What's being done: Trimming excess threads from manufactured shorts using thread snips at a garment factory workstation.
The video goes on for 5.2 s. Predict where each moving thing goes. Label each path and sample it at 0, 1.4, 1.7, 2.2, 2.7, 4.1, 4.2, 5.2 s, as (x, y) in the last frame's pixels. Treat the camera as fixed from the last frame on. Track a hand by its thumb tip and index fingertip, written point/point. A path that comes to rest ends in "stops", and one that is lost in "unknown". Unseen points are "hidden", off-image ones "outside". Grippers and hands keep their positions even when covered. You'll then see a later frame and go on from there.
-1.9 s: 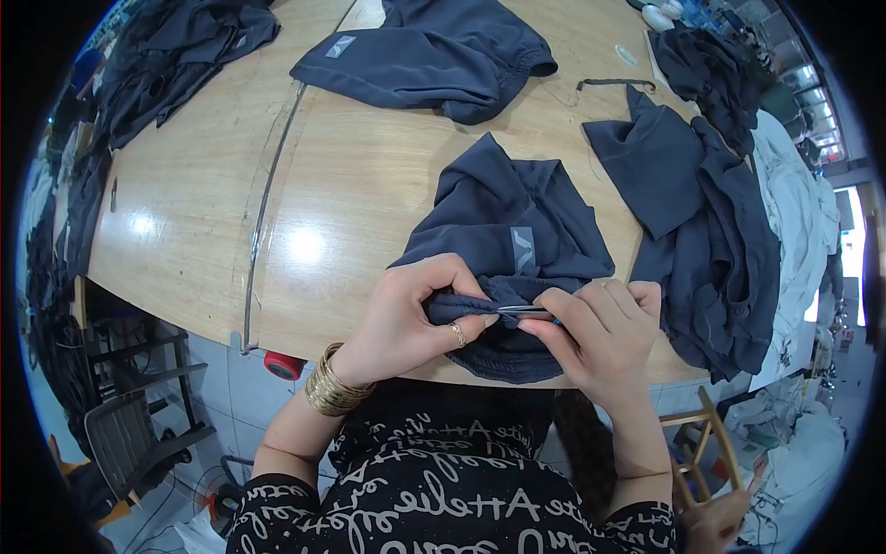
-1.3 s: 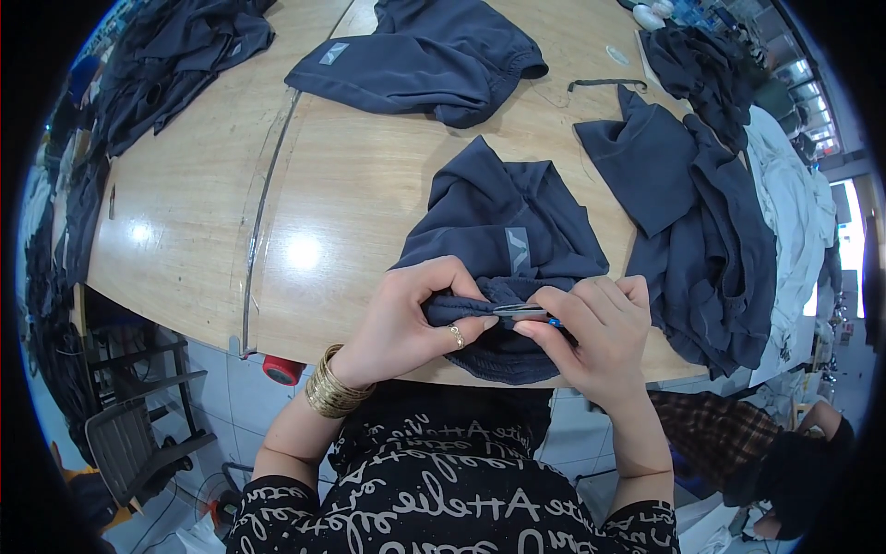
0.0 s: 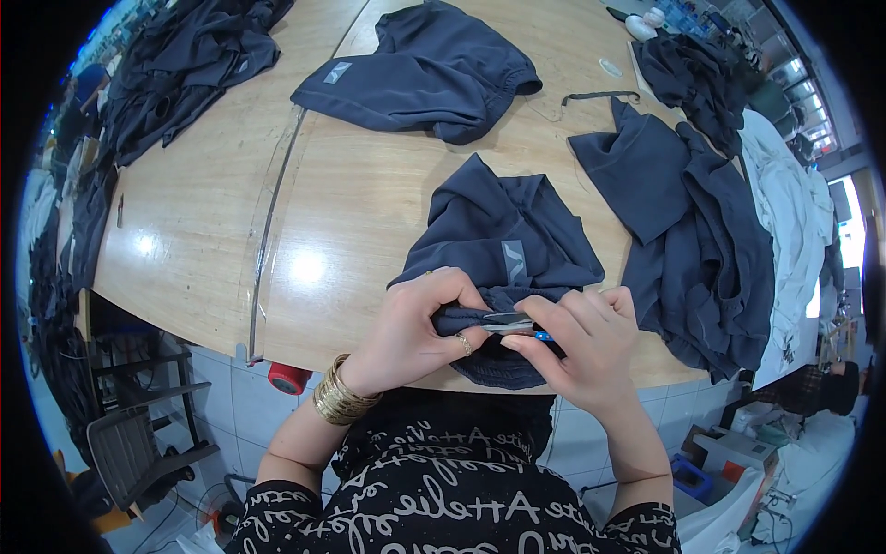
blue-handled thread snips: (523, 328) (617, 257) (616, 221) (705, 235) (600, 283) (659, 230) (637, 241) (515, 288)
dark grey shorts: (501, 260) (509, 244) (519, 257) (542, 251) (505, 263) (518, 273) (507, 272) (480, 301)
left hand: (482, 334)/(475, 314) (441, 215)/(455, 211) (474, 227)/(493, 209) (402, 195)/(434, 207) (474, 213)/(499, 212) (407, 192)/(462, 209) (412, 193)/(465, 206) (454, 248)/(467, 233)
right hand: (513, 342)/(535, 311) (589, 259)/(606, 210) (578, 227)/(571, 235) (688, 222)/(669, 212) (557, 275)/(573, 228) (631, 222)/(629, 231) (606, 228)/(613, 226) (518, 279)/(515, 263)

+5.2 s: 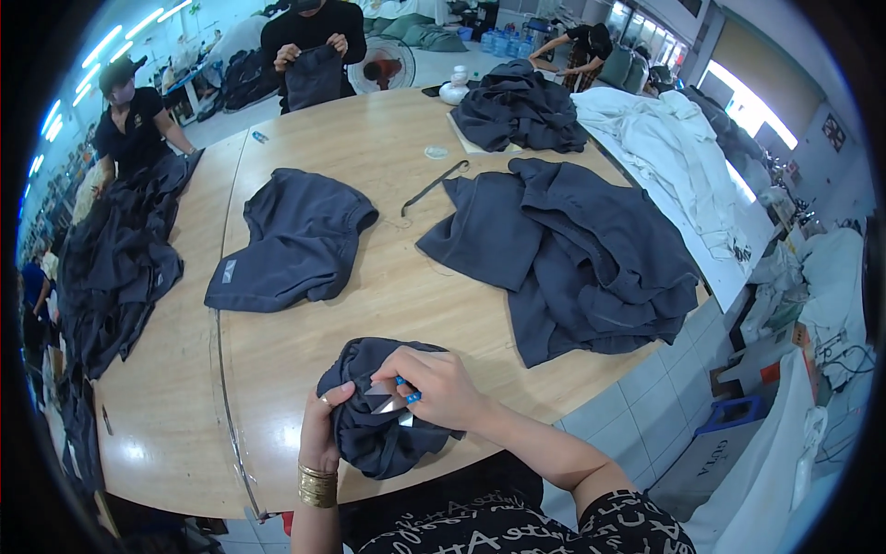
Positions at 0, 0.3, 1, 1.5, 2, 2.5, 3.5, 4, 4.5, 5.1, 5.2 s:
blue-handled thread snips: (397, 393) (514, 329) (520, 352) (476, 378) (456, 393) (454, 390) (517, 352) (461, 361) (465, 338) (459, 388) (457, 390)
dark grey shorts: (383, 413) (395, 406) (395, 405) (384, 413) (387, 411) (384, 409) (398, 406) (378, 409) (389, 413) (408, 417) (408, 418)
left hand: (348, 384)/(358, 367) (341, 384)/(359, 369) (357, 390)/(373, 378) (371, 399)/(381, 387) (380, 397)/(386, 381) (397, 397)/(394, 373) (370, 410)/(375, 378) (348, 365)/(335, 333) (397, 399)/(396, 373) (406, 389)/(415, 382) (409, 392)/(417, 383)
right hand: (400, 385)/(385, 377) (490, 332)/(487, 347) (494, 343)/(497, 334) (427, 390)/(422, 379) (417, 406)/(423, 392) (436, 399)/(448, 388) (487, 347)/(496, 334) (439, 365)/(443, 358) (433, 350)/(433, 344) (446, 395)/(457, 378) (447, 398)/(459, 380)

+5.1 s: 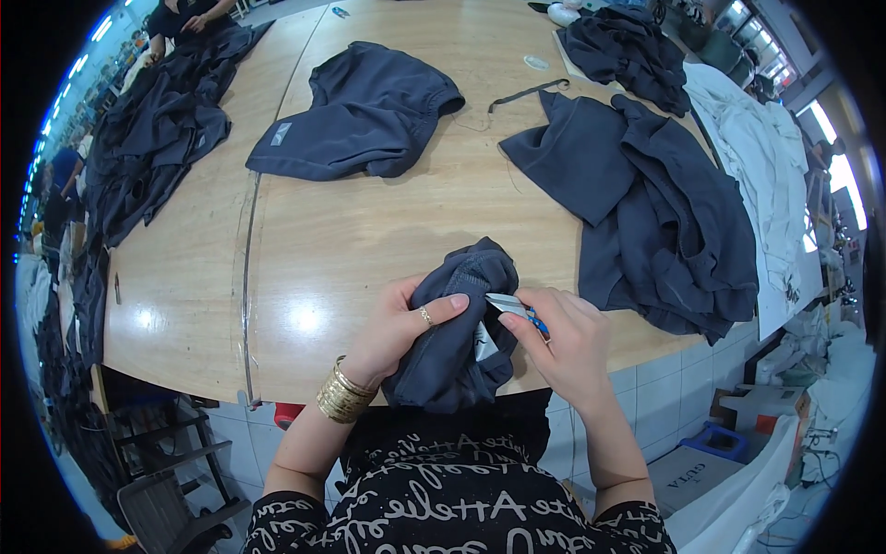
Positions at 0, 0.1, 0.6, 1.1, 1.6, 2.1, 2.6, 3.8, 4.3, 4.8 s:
blue-handled thread snips: (521, 312) (518, 313) (516, 312) (548, 314) (534, 301) (589, 287) (590, 304) (548, 284) (473, 263) (468, 292)
dark grey shorts: (454, 330) (455, 331) (457, 327) (436, 319) (460, 329) (446, 324) (446, 324) (446, 324) (445, 356) (456, 331)
left hand: (463, 296)/(471, 291) (466, 300)/(473, 292) (468, 300)/(476, 288) (396, 274)/(412, 272) (391, 295)/(429, 298) (331, 131)/(300, 67) outside (369, 265)/(378, 249) (384, 341)/(404, 307) (373, 264)/(389, 241)
right hand: (504, 316)/(522, 299) (504, 319)/(523, 303) (505, 317)/(524, 303) (531, 319)/(556, 300) (514, 301)/(507, 293) (567, 276)/(556, 269) (568, 293)/(557, 289) (540, 280)/(537, 272) (451, 276)/(438, 268) (451, 312)/(438, 309)

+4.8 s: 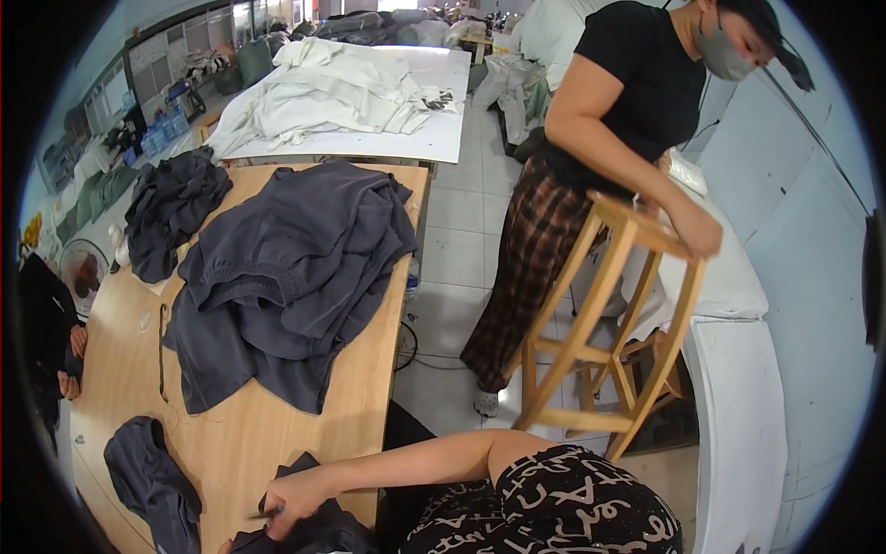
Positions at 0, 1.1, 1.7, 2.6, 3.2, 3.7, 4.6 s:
blue-handled thread snips: (269, 514) (152, 429) (58, 250) (59, 276) (263, 426) (331, 473) hidden
dark grey shorts: (305, 526) (225, 510) (127, 489) (106, 477) (227, 506) (253, 484) (218, 279)
left hand: outside/(233, 542) (233, 539)/(220, 519) unknown
right hand: (276, 535)/(281, 535) (150, 433)/(135, 429) (78, 278)/(77, 278) (68, 307)/(53, 298) (258, 437)/(241, 434) (330, 465)/(296, 472) (174, 163)/(167, 163)

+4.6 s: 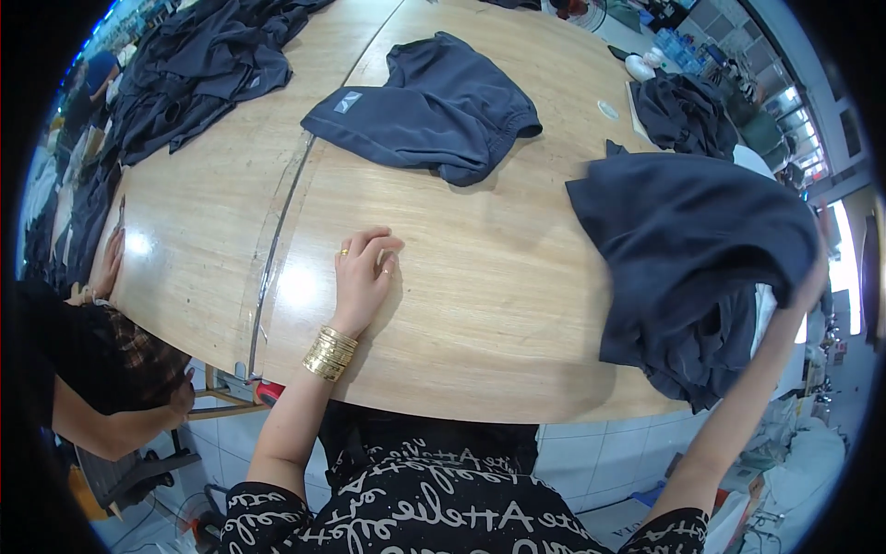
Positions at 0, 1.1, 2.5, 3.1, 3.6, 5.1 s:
blue-handled thread snips: hidden (620, 337) (496, 236) (492, 237) (497, 236) (511, 334)
dark grey shorts: (692, 235) (676, 257) stops
dark grey shorts: (426, 114) (402, 168) (484, 97) stops
dark grey shorts: hidden hidden hidden (194, 93) (331, 179) (452, 248)
left hand: (388, 258)/(395, 246) (380, 252)/(367, 253) (265, 95)/(251, 83) (229, 64)/(222, 61) (342, 205)/(348, 177) (388, 335)/(401, 300)
right hand: (800, 225)/(795, 206) (607, 318)/(606, 311) (500, 234)/(493, 211) (493, 231)/(489, 207) (468, 234)/(471, 215) (488, 330)/(468, 302)

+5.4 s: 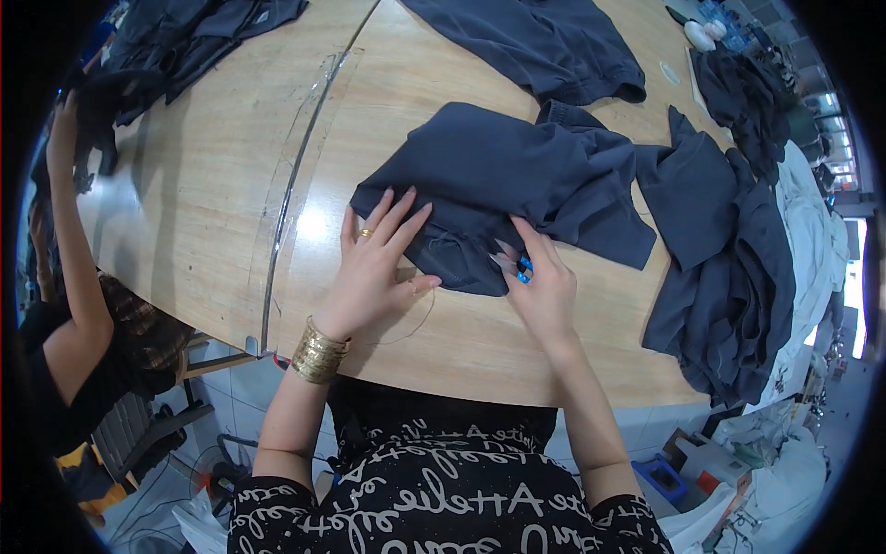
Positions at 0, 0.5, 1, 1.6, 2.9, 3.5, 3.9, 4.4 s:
blue-handled thread snips: (516, 266) (495, 294) (550, 340) (623, 348) (569, 334) (574, 353) (571, 347) (558, 373)
dark grey shorts: (505, 187) (510, 191) (500, 209) (517, 233) (540, 239) (555, 242) (547, 246) (557, 239)
left hand: (439, 276)/(437, 213) (437, 280)/(443, 284) (474, 291)/(488, 301) (486, 319)/(478, 347) (498, 324)/(487, 348) (498, 339)/(509, 323) (500, 333)/(504, 328) (512, 349)/(515, 333)
right hand: (515, 258)/(521, 223) (486, 291)/(489, 269) (517, 320)/(518, 300) (561, 333)/(556, 339) (538, 344)/(568, 326) (543, 364)/(569, 341) (540, 353)/(575, 332) (532, 342)/(537, 321)

